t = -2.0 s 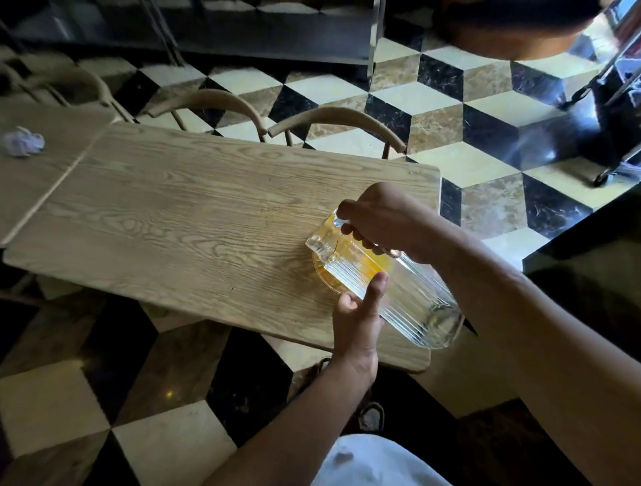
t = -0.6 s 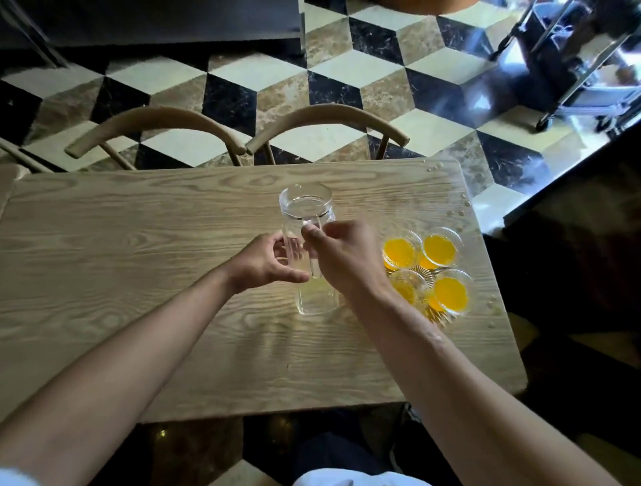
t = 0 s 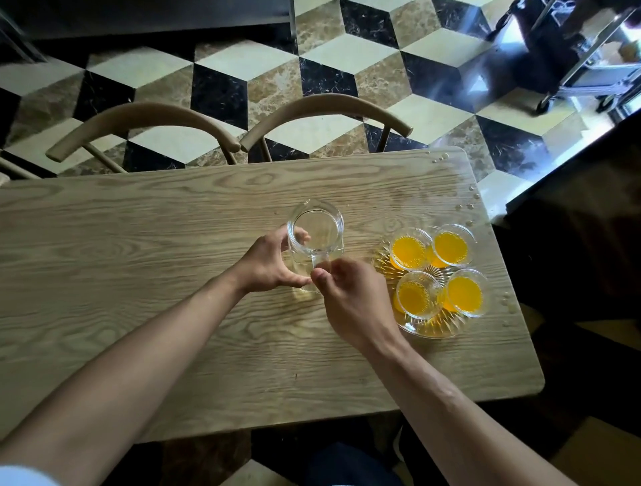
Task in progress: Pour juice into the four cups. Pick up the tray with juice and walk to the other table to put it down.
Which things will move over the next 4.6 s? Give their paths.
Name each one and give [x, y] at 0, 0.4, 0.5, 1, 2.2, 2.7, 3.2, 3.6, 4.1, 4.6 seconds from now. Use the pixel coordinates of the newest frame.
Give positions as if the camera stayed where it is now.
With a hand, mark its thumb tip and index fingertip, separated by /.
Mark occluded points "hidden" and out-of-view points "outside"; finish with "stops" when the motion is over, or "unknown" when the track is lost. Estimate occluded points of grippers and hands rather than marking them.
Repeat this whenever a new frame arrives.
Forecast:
left hand: [310, 285]/[304, 241] [310, 288]/[305, 245] [310, 288]/[305, 245] [316, 288]/[307, 246] [320, 307]/[280, 245] [325, 322]/[302, 298] [343, 336]/[348, 322] [368, 309]/[352, 302] [373, 284]/[359, 277] [369, 287]/[362, 280]
right hand: [318, 266]/[317, 279] [319, 271]/[317, 277] [319, 272]/[317, 275] [321, 276]/[317, 278] [434, 266]/[429, 246] [527, 248]/[517, 233] [518, 267]/[510, 258] [497, 277]/[496, 271] [475, 270]/[474, 273] [472, 275]/[473, 277]

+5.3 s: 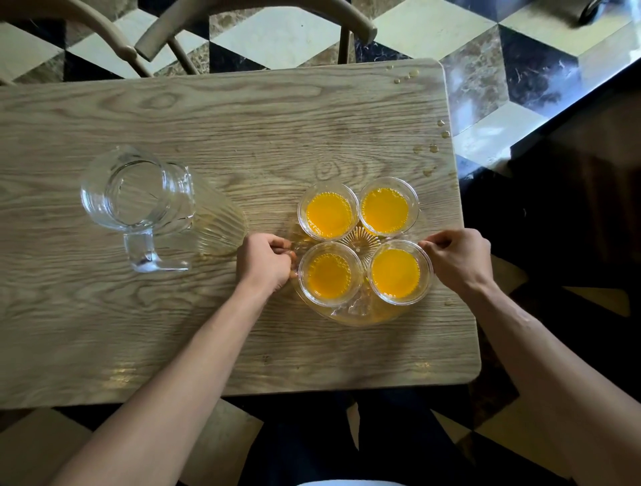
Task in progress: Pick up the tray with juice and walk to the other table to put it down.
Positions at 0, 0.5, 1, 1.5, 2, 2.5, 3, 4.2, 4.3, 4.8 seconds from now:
round glass tray with four juice cups: [360, 252] [366, 262] [371, 294] [332, 341] [256, 439] outside outside outside outside outside
left hand: [288, 255]/[291, 246] [287, 278]/[293, 265] [296, 331]/[301, 325] [269, 403]/[271, 397] outside outside outside outside outside outside
right hand: [420, 241]/[422, 245] [430, 241]/[433, 243] [435, 257]/[432, 256] [392, 277]/[382, 281] [296, 342]/[291, 350] [170, 459]/[162, 482] outside outside outside outside

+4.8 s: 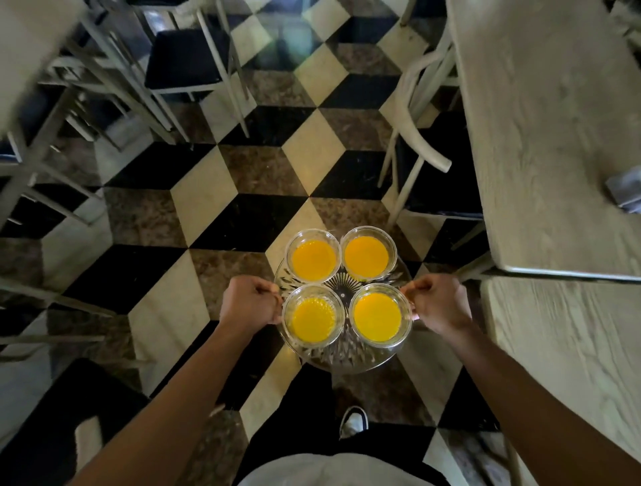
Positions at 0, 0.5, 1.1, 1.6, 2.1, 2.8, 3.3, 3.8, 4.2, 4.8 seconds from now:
round glass tray with four juice cups: [344, 300] [319, 223] [315, 164] [320, 97] [324, 55] [318, 7] outside outside outside outside
left hand: [272, 300]/[276, 297] [252, 225]/[258, 218] [257, 166]/[262, 159] [269, 104]/[270, 100] [278, 60]/[281, 55] [276, 8]/[280, 4] outside outside outside outside
right hand: [414, 293]/[406, 294] [380, 215]/[372, 219] [368, 152]/[362, 155] [370, 86]/[363, 90] [367, 45]/[362, 45] [356, 4]/[352, 6] outside outside outside outside

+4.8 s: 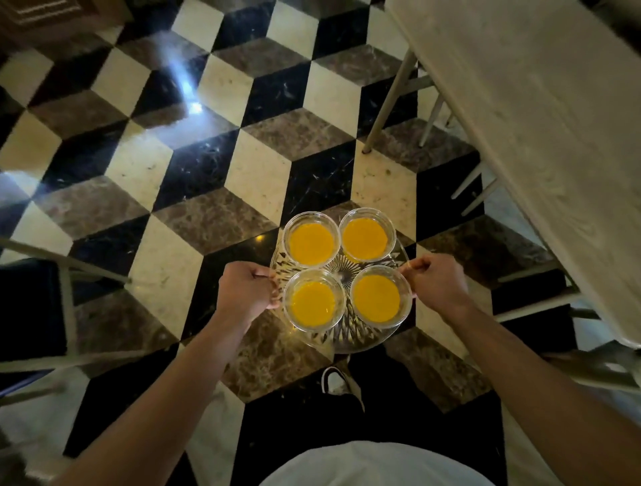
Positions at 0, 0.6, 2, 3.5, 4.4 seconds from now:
round glass tray with four juice cups: [343, 282] [369, 196] [489, 97] [572, 95] [572, 102]
left hand: [270, 287]/[275, 279] [305, 193]/[311, 188] [449, 63]/[458, 64] [539, 61]/[552, 62] [537, 71]/[548, 74]
right hand: [408, 270]/[403, 275] [430, 194]/[425, 197] [531, 130]/[526, 130] [602, 128]/[599, 128] [602, 131]/[598, 132]

